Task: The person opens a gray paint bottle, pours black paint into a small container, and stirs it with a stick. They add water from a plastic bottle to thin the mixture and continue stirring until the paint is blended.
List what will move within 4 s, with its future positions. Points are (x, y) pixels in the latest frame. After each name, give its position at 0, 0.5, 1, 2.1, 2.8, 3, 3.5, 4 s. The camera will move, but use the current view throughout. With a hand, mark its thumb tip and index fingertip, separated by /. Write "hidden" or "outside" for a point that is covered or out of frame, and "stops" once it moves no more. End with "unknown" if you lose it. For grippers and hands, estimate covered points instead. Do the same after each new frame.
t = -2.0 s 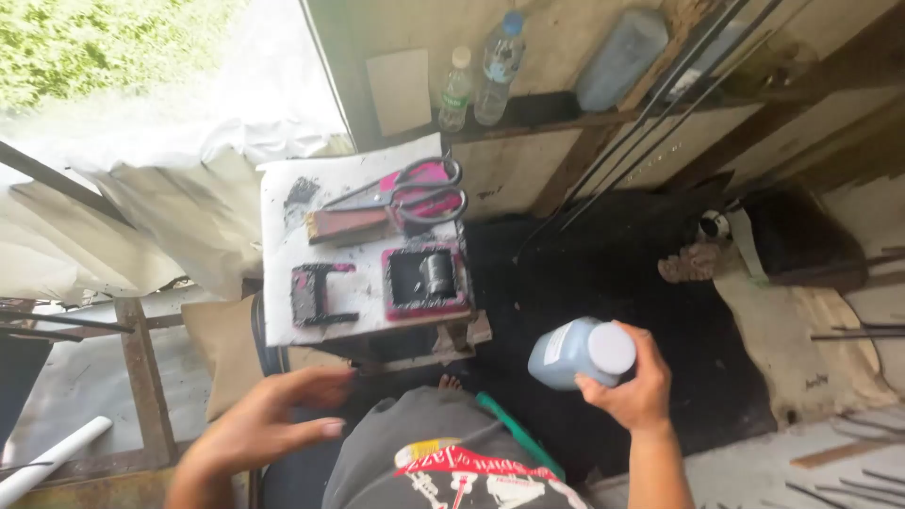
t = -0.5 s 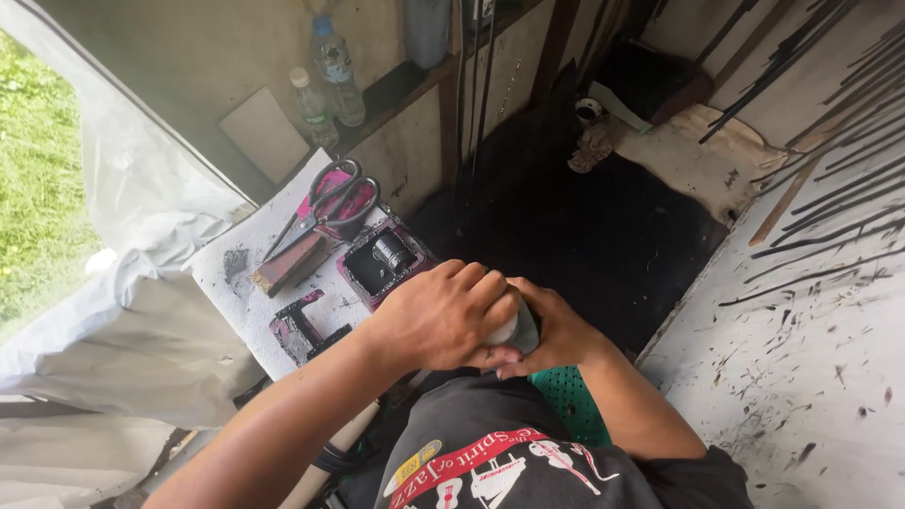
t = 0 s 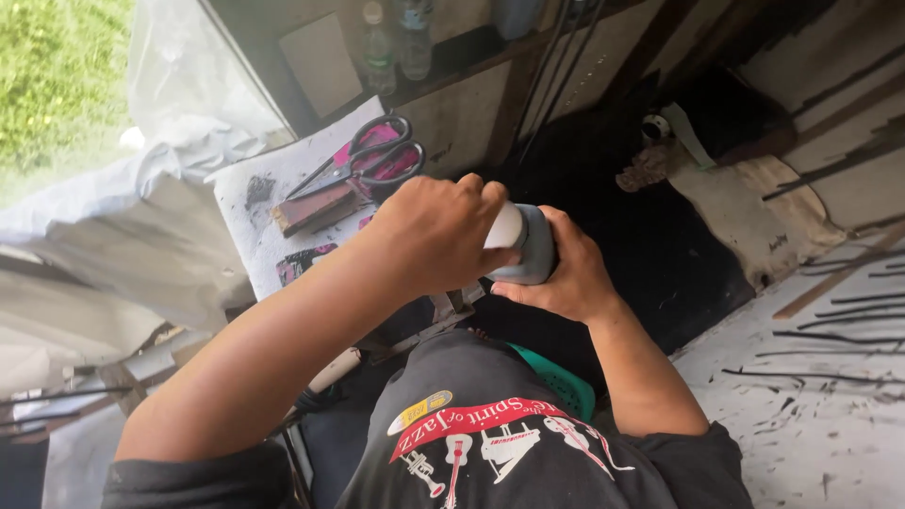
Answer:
gray paint bottle: (527, 246) (507, 218) (484, 216) (488, 206) (495, 178) stops
round pale gray bottle cap: (503, 229) (462, 205) (427, 211) (370, 219) (346, 236) (344, 237) (347, 234) (349, 231)
left hand: (509, 257)/(486, 200) (481, 222)/(432, 186) (439, 195)/(393, 215) (378, 229)/(355, 211) (359, 255)/(330, 207) stops
right hand: (500, 290)/(533, 212) (495, 260)/(507, 183) (482, 247)/(487, 177) (481, 241)/(469, 176) (485, 197)/(447, 174) (482, 193)/(441, 174) (479, 196)/(440, 171) (478, 192)/(445, 164)

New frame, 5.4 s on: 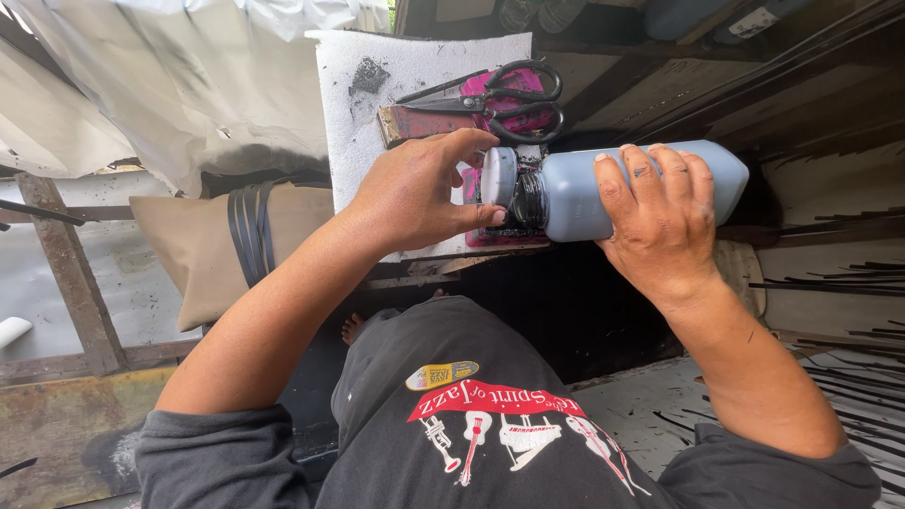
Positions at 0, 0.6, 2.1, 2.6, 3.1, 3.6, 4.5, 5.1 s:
gray paint bottle: (633, 191) (625, 197) (582, 216) (591, 210) (595, 223) (593, 221) (583, 231) (569, 229)
round pale gray bottle cap: (498, 181) (503, 181) (556, 192) (544, 170) (536, 150) (537, 170) (513, 156) (524, 160)
left hand: (504, 215)/(492, 141) (508, 217)/(495, 141) (553, 221)/(576, 153) (556, 188)/(542, 140) (540, 167)/(540, 113) (541, 193)/(524, 139) (527, 177)/(492, 135) (539, 186)/(510, 134)
right hand: (595, 195)/(601, 161) (585, 204)/(602, 160) (553, 261)/(600, 188) (565, 257)/(616, 179) (568, 262)/(613, 179) (564, 256)/(612, 177) (552, 275)/(602, 199) (543, 273)/(591, 202)

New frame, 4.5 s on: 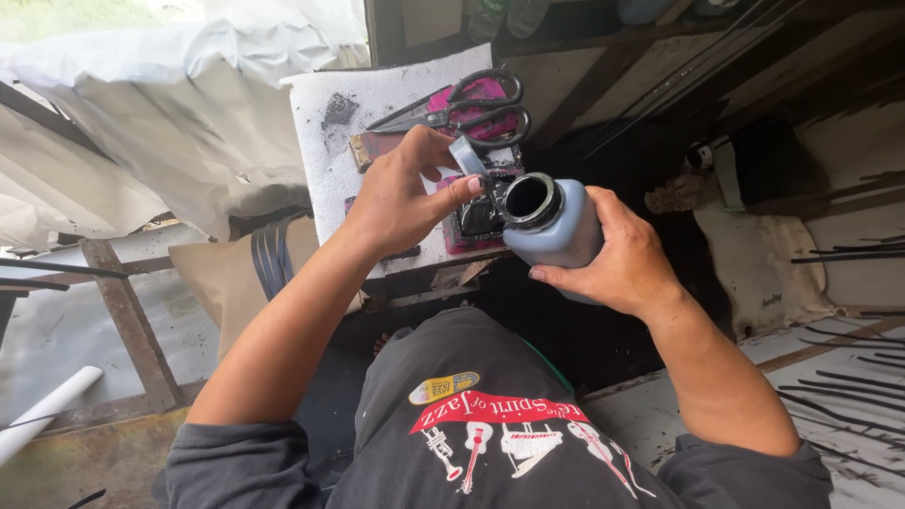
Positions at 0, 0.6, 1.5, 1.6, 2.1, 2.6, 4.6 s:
gray paint bottle: (557, 226) (547, 226) (540, 230) (542, 227) (551, 219) (566, 211) (841, 100)
round pale gray bottle cap: (470, 164) (475, 167) (511, 213) (520, 205) (529, 199) (555, 199) (869, 65)
left hand: (482, 182)/(449, 147) (489, 189)/(461, 145) (495, 245)/(537, 185) (527, 263)/(542, 153) (536, 222)/(536, 165) (545, 235)/(575, 164) unknown
right hand: (532, 273)/(573, 192) (526, 273)/(565, 196) (525, 280)/(557, 204) (526, 275)/(557, 201) (540, 271)/(565, 188) (562, 264)/(574, 180) (813, 99)/(884, 97)

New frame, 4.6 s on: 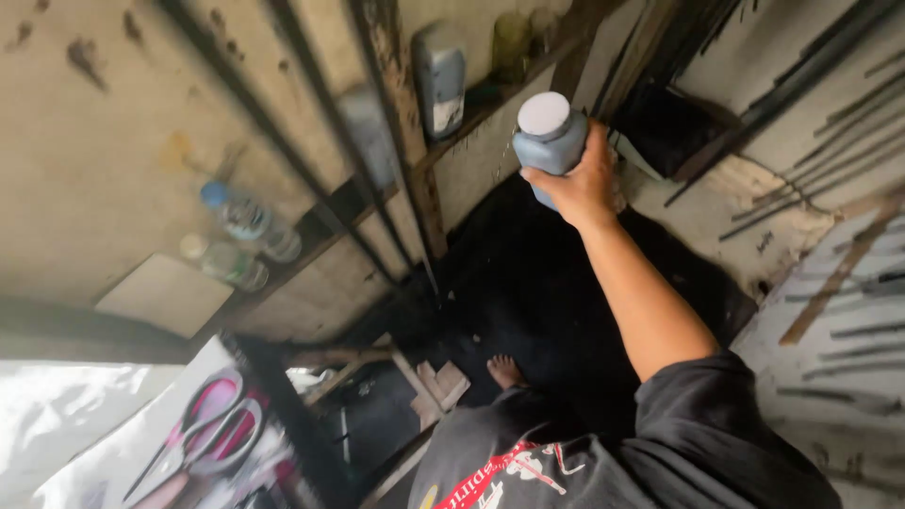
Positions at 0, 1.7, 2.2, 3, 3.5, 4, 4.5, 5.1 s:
gray paint bottle: (552, 151) outside outside hidden hidden hidden hidden hidden
clear water bottle with blue cap: (252, 223) (252, 223) (252, 223) (252, 223) (252, 223) (220, 261) (243, 284) (366, 489)
right hand: (528, 170)/(583, 121) outside (507, 3)/outside (627, 164)/(637, 156) (302, 334)/(299, 310) (214, 302)/(223, 245) (215, 332)/(216, 294) outside

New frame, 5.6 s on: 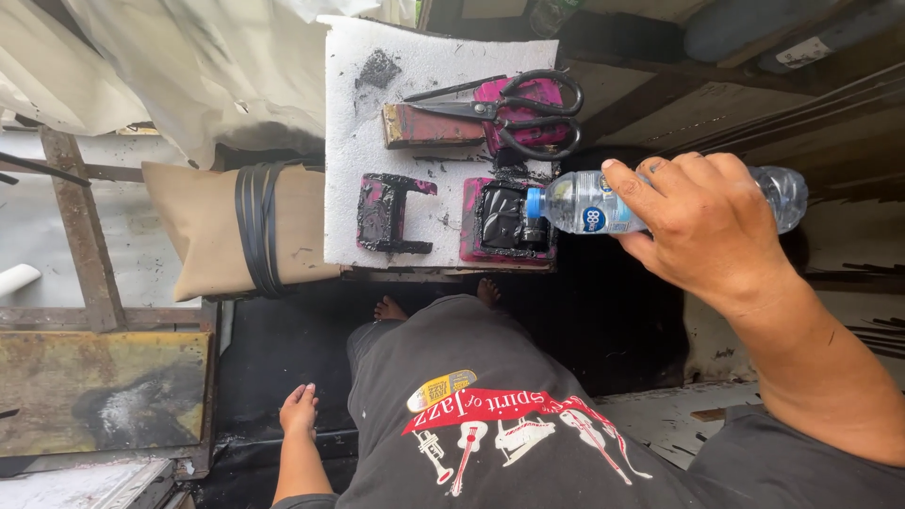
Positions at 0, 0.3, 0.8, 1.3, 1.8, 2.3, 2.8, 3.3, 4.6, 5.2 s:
clear water bottle with blue cap: (667, 201) (672, 198) (696, 206) (711, 214) (699, 217) (624, 211) (681, 36) outside (607, 14) (607, 14)
left hand: (312, 385)/(306, 387) (313, 387)/(307, 390) (308, 379)/(302, 381) (307, 378)/(301, 379) (306, 376)/(300, 377) (310, 372)/(303, 374) (312, 372)/(306, 376) (353, 431)/(348, 436) (334, 386)/(325, 387) (336, 389)/(330, 391)
right hand: (622, 207)/(620, 170) (649, 202)/(623, 170) (669, 178)/(636, 183) (679, 178)/(647, 190) (672, 183)/(638, 192) (612, 254)/(639, 180) (656, 46)/(704, 16) outside (573, 180)/(589, 181) (610, 175)/(622, 175)

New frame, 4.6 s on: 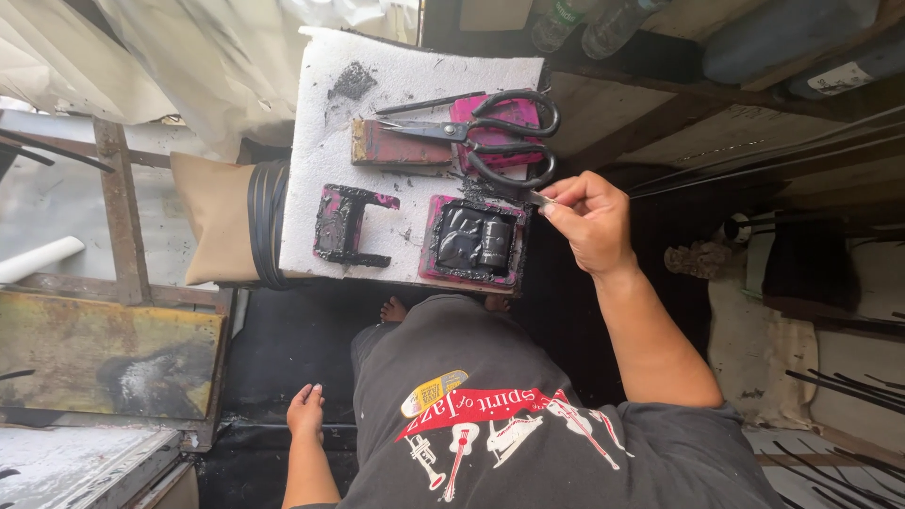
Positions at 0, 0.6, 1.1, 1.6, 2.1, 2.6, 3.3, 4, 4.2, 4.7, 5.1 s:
thin paint-stained stirring stick: (530, 195) (524, 203) (465, 234) (464, 234) (460, 235) (458, 229) (451, 263) (445, 247) (445, 266) (463, 246) (449, 220)
right hand: (544, 206)/(559, 208) (559, 208)/(567, 210) (485, 238)/(486, 237) (483, 234)/(482, 233) (478, 232)/(474, 232) (475, 233)/(470, 235) (471, 257)/(466, 259) (461, 246)/(457, 248) (463, 254)/(459, 258) (477, 248)/(474, 249) (465, 220)/(460, 222)

